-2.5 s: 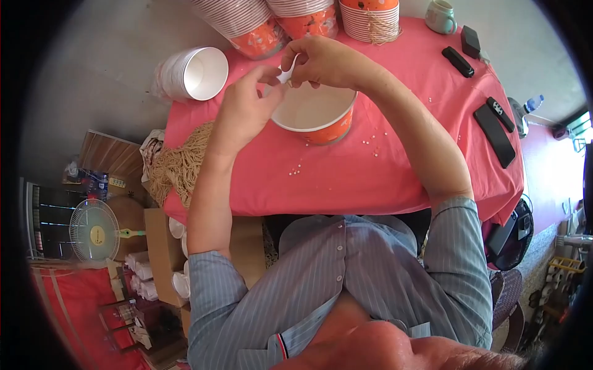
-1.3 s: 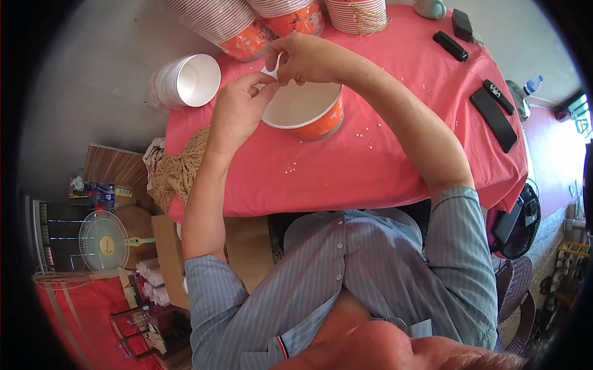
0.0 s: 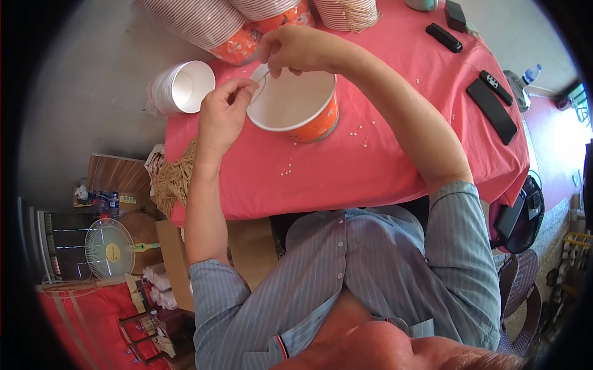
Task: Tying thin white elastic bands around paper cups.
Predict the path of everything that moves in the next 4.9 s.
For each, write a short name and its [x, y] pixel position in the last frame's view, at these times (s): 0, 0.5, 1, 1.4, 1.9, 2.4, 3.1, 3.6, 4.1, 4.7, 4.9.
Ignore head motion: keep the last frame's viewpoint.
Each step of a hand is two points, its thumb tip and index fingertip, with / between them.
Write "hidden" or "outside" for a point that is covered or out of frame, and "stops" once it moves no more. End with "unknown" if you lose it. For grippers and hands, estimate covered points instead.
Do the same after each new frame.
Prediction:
orange paper cup: [296, 102] [296, 102] [296, 102] [296, 102] [288, 98] [288, 101] [302, 96] [305, 95] [309, 72] [280, 66] [271, 67]
thin beige string: [262, 86] [264, 72] [260, 61] [263, 67] [261, 67] [247, 90] [249, 94] [253, 98] [249, 111] [282, 66] [280, 72]
left hand: [251, 87]/[254, 84] [266, 73]/[273, 67] [253, 65]/[258, 61] [264, 79]/[260, 73] [245, 89]/[243, 89] [241, 97]/[242, 94] [254, 98]/[257, 90] [259, 109]/[262, 106] [266, 111]/[263, 98] [254, 87]/[252, 81] [249, 90]/[245, 86]
right hand: [277, 73]/[269, 65] [264, 63]/[254, 64] [268, 67]/[273, 66] [267, 67]/[275, 69] [283, 49]/[291, 52] [257, 78]/[245, 59] [249, 91]/[255, 84] [247, 89]/[253, 87] [255, 107]/[257, 105] [322, 51]/[321, 47] [311, 44]/[299, 41]

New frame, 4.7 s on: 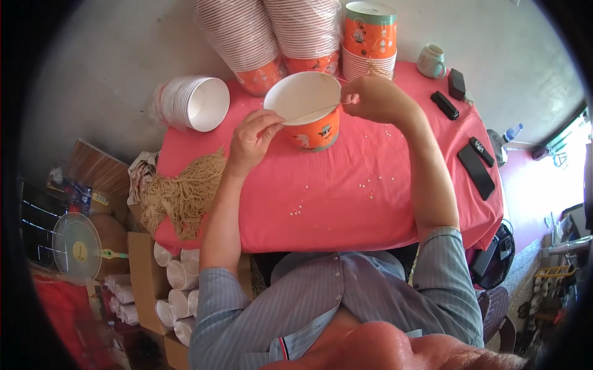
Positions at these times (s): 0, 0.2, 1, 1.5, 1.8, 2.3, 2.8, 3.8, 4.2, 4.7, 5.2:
orange paper cup: [306, 110] [295, 108] [277, 103] [269, 103] [282, 88] [261, 78] [291, 115] [270, 120] [269, 123] [287, 124] [380, 13]
thin beige string: [312, 112] [308, 116] [271, 121] [274, 114] [268, 124] [267, 116] [316, 81] [308, 99] hidden hidden hidden
left hand: [282, 125]/[282, 119] [276, 126]/[273, 121] [262, 118]/[261, 104] [249, 116]/[249, 111] [268, 125]/[265, 111] [252, 121]/[253, 111] [258, 141]/[265, 138] [226, 118]/[233, 113] [231, 117]/[238, 112] [240, 115]/[244, 117] [257, 123]/[256, 121]
right hand: [350, 106]/[348, 102] [340, 97]/[329, 90] [300, 138]/[294, 130] [314, 117]/[303, 108] [296, 139]/[282, 130] [312, 113]/[297, 107] [333, 87]/[322, 81] [319, 134]/[303, 107] [306, 135]/[306, 103] [314, 95]/[319, 97] outside/[418, 9]

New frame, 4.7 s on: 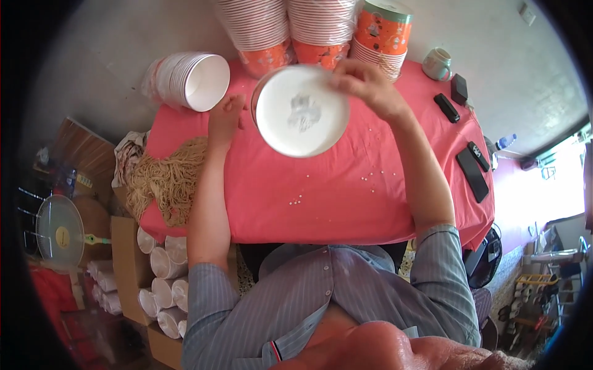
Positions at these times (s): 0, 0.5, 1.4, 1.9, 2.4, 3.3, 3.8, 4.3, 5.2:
orange paper cup: [300, 109] [400, 13] [387, 18] [384, 27] [384, 32] [387, 37] [381, 34] [386, 31] [386, 31]
orange paper cup: [207, 83] [207, 83] [207, 83] [207, 83] [207, 83] [207, 83] [207, 83] [207, 83] [237, 113]
left hand: [243, 97]/[246, 99] [259, 106]/[257, 104] [261, 109]/[260, 106] [262, 109]/[260, 107] [262, 110]/[262, 107] [262, 108]/[261, 106] [216, 91]/[216, 88] [189, 97]/[189, 96] [176, 104]/[176, 103]
right hand: [331, 82]/[334, 85] outside/[437, 14] outside/[414, 10] outside/[403, 14] [411, 2]/[403, 21] [386, 27]/[387, 20] [382, 7]/[387, 15] [227, 87]/[232, 82] [264, 124]/[262, 122]

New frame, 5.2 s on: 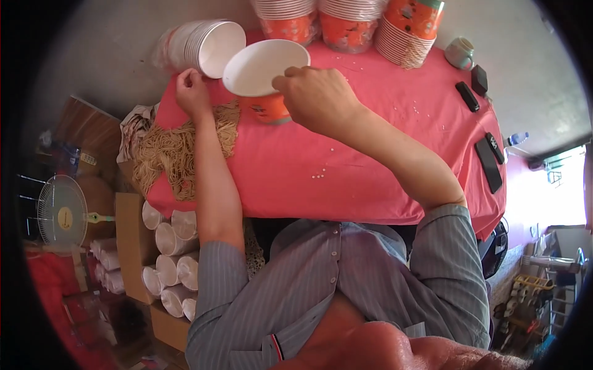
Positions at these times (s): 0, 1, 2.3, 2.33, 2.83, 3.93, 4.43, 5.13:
orange paper cup: [266, 80] [311, 85] [329, 83] stops
thin beige string: hidden hidden [301, 81] [302, 81] [303, 117] [399, 142] [398, 143] [410, 126]
left hand: [194, 71]/[193, 71] [206, 120]/[201, 116] [313, 107]/[310, 102] [309, 105]/[303, 98] [289, 98]/[284, 92] [295, 73]/[288, 92] [330, 81]/[317, 74] [343, 72]/[330, 79]
right hand: [295, 93]/[292, 91] [348, 91]/[337, 89] [310, 75]/[306, 93] [312, 74]/[308, 92] [308, 91]/[302, 102] [345, 74]/[337, 72] [343, 73]/[337, 72] [385, 45]/[375, 39]

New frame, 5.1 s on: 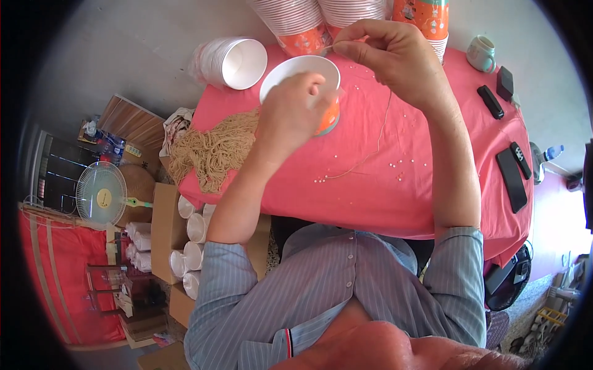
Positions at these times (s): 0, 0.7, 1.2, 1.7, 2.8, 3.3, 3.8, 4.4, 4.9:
orange paper cup: [303, 93] [305, 103] [304, 103] [305, 102] [305, 104] [307, 104] [291, 110] [295, 118] [295, 118]
thin beige string: [384, 128] [369, 139] stops
left hand: [322, 82]/[315, 89] [271, 122]/[272, 119] [275, 123]/[275, 121] [279, 122]/[277, 120] [285, 119]/[282, 114] [288, 117]/[284, 111] [298, 120]/[293, 113] [314, 77]/[307, 62] [306, 77]/[303, 64]
right hand: [343, 49]/[338, 45] [320, 73]/[322, 74] [319, 73]/[322, 74] [322, 73]/[325, 74] [327, 73]/[332, 72] [325, 70]/[327, 66] [323, 76]/[324, 77] [326, 67]/[327, 70] [324, 66]/[323, 67]

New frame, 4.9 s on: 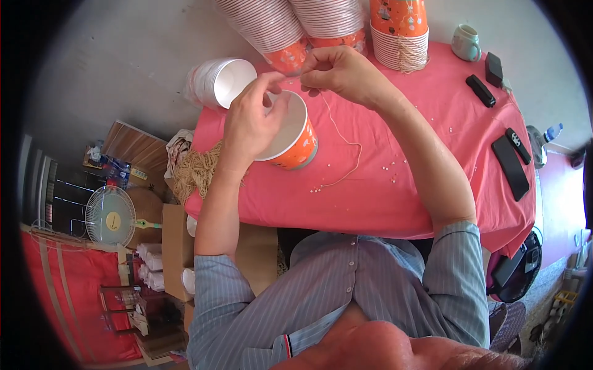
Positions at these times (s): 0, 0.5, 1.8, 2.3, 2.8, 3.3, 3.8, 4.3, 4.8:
orange paper cup: [286, 132] [286, 132] [287, 132] [288, 131] [273, 133] [270, 138] stops
thin beige string: [353, 144] [355, 145] [357, 147] [357, 147] [357, 146] [357, 147] [355, 147] [355, 146] [337, 139]
left hand: [289, 93]/[285, 81] [288, 84]/[286, 94] [258, 135]/[259, 136] [265, 134]/[263, 134] [285, 132]/[280, 132] [286, 127]/[286, 118] [280, 119]/[282, 115] [289, 122]/[288, 120] [260, 98]/[261, 100]
right hand: [304, 80]/[304, 81] [305, 88]/[304, 89] [294, 108]/[295, 105] [297, 109]/[296, 105] [303, 116]/[302, 112] [304, 119]/[304, 116] [306, 120]/[306, 116] [308, 120]/[308, 118] [303, 104]/[298, 100]

